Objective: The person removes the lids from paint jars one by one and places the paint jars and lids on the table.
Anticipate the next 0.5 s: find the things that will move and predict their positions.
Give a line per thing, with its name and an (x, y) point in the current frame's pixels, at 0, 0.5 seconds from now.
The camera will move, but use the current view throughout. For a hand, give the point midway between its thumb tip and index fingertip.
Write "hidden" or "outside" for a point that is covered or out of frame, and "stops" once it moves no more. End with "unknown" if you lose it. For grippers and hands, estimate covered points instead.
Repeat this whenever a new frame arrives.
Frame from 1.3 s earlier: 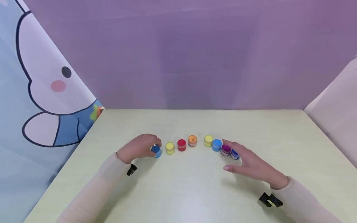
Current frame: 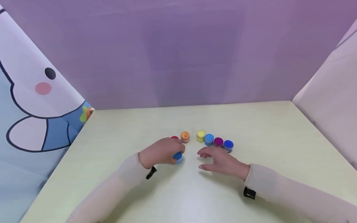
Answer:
light blue paint jar: (178, 159) (195, 164)
light blue jar lid: (177, 155) (194, 160)
left hand: (177, 159) (194, 163)

